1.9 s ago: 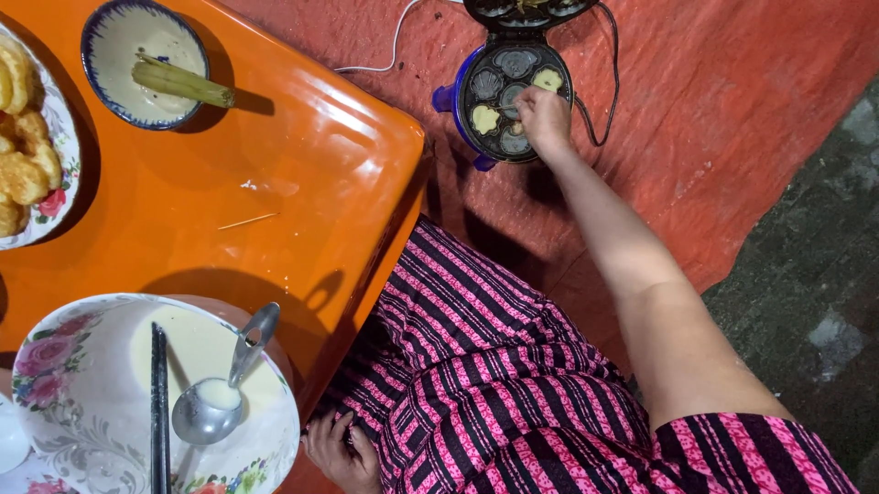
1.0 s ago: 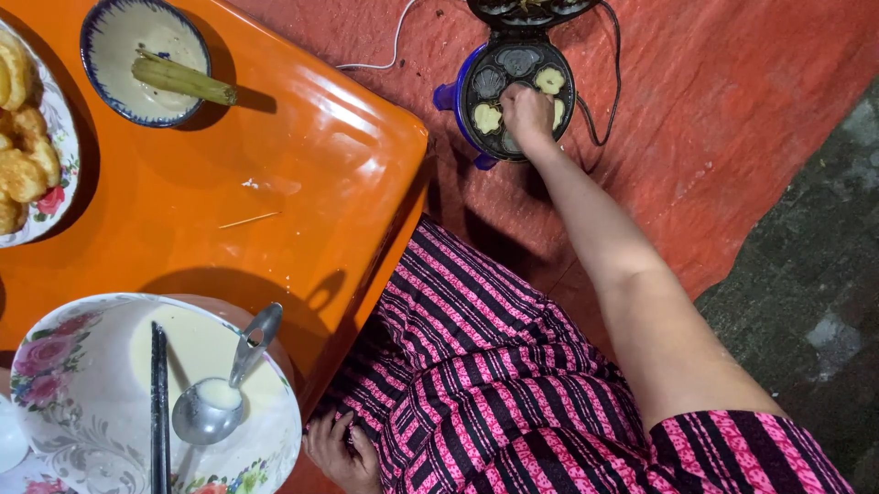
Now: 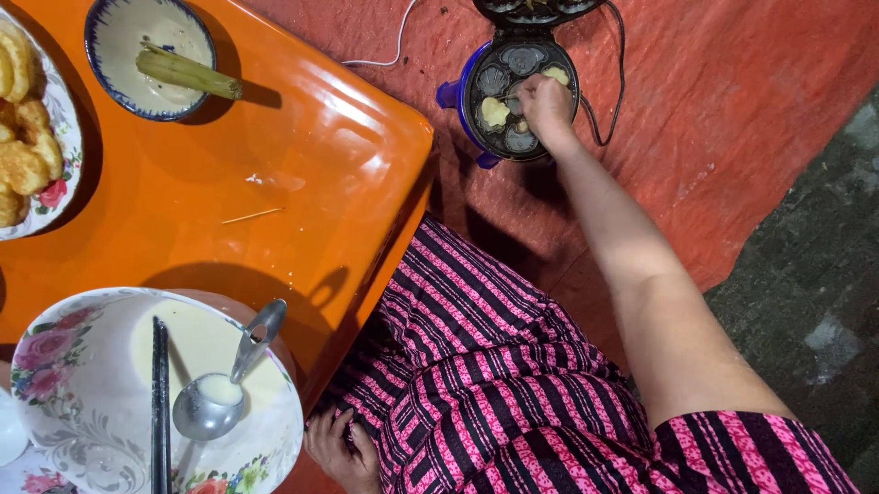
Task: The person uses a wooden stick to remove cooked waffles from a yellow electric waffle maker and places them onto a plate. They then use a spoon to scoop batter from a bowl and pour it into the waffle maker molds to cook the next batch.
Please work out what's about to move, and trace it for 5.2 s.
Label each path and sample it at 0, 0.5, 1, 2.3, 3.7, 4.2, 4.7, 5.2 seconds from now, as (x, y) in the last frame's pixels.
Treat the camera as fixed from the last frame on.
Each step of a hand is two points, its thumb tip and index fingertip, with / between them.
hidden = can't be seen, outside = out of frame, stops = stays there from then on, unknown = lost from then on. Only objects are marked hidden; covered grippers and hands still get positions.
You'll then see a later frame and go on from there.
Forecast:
wooden toothpick: (505, 100) hidden hidden (516, 117) outside outside outside outside
small golden waffle: (494, 113) (494, 113) (494, 113) (500, 118) outside outside outside outside
right hand: (519, 92)/(517, 96) (507, 112)/(511, 115) (516, 115)/(510, 116) (523, 115)/(522, 114) outside outside outside outside

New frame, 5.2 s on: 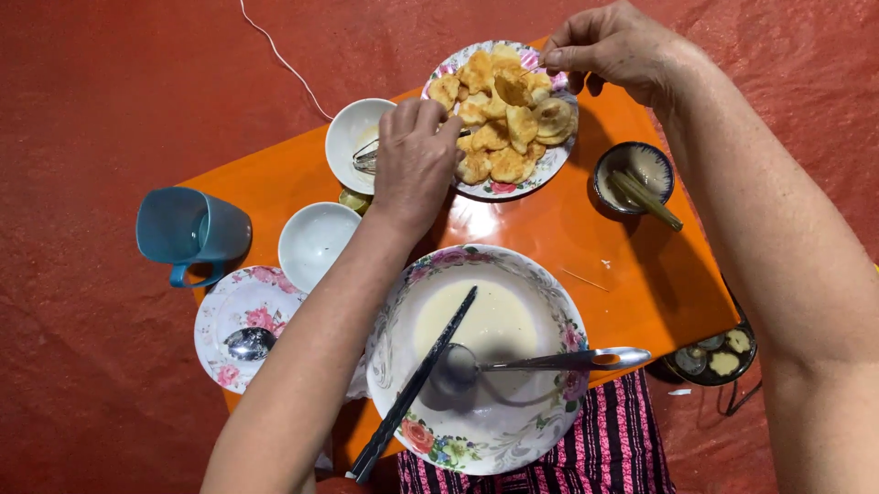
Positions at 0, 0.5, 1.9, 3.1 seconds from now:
small golden waffle: (511, 89) (496, 105) (473, 78) (501, 83)
left hand: (452, 155)/(452, 128) (424, 158)/(414, 162) (339, 199)/(336, 196) (357, 227)/(364, 211)
right hand: (545, 62)/(548, 71) (493, 89)/(492, 94) (492, 80)/(477, 75) (631, 48)/(626, 61)

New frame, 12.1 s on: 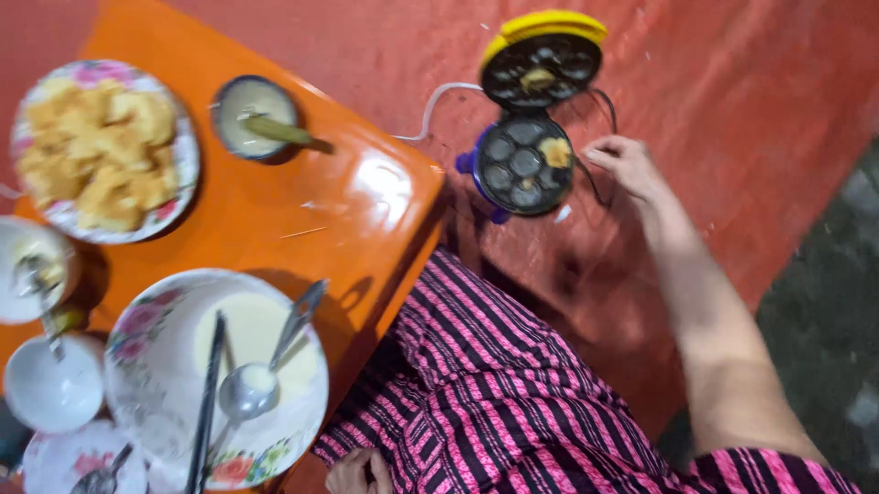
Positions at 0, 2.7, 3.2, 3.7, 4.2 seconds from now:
wooden toothpick: (575, 154) (169, 49) (353, 40) (592, 156) (563, 149)
small rounded golden waffle: (555, 152) (105, 85) (105, 85) (105, 85) hidden
right hand: (586, 153)/(585, 150) (182, 41)/(155, 41) (388, 18)/(369, 19) (607, 162)/(602, 160) (571, 154)/(569, 152)

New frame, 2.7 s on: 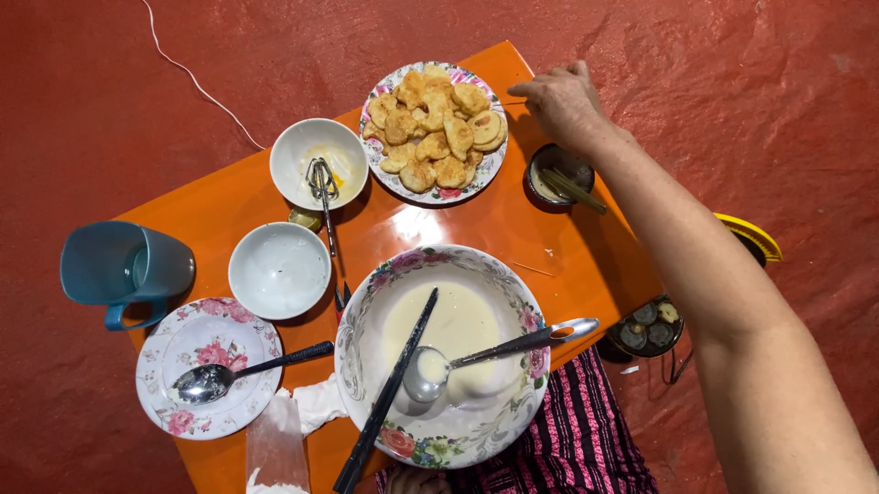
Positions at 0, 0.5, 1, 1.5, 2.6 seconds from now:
wooden toothpick: (514, 103) (735, 188) (709, 340) (673, 320) (679, 318)
right hand: (528, 104)/(510, 94) (775, 191)/(764, 185) (722, 352)/(716, 348) (679, 328)/(676, 325) (683, 318)/(677, 317)

